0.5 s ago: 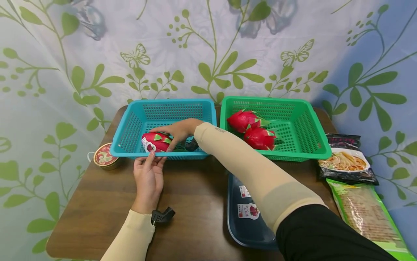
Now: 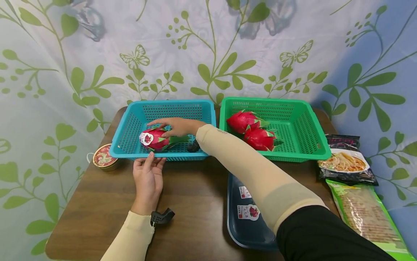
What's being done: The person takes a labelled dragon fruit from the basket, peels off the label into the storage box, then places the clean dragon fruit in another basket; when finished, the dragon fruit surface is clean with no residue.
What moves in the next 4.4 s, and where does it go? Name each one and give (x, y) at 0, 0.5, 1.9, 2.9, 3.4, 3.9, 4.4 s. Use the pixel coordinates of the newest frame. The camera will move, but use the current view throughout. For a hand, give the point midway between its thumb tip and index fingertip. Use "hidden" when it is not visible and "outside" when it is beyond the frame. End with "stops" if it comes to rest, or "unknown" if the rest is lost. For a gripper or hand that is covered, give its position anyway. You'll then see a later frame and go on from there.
red dragon fruit: (156, 140) (156, 137) (168, 125) (185, 186) (184, 182) (181, 183) (186, 178)
white and red sticker label: (146, 138) (144, 131) (157, 116) (174, 182) (176, 180) (176, 182) (194, 179)
left hand: (150, 152) (151, 153) (150, 154) (177, 169) (189, 180) stops
right hand: (156, 132) (157, 138) (178, 123) (195, 181) (192, 177) (184, 178) (207, 177)

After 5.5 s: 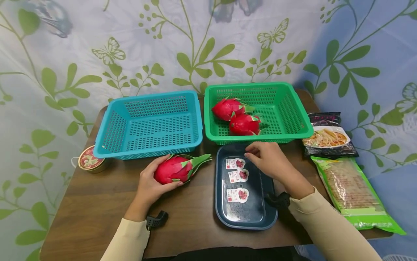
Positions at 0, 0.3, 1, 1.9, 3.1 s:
red dragon fruit: (175, 170) (174, 170) (169, 168) (247, 100) (283, 118)
left hand: (177, 169) (177, 169) (172, 166) (254, 95) (286, 120)
right hand: (250, 153) (280, 140) (287, 134) (287, 136) (287, 137)

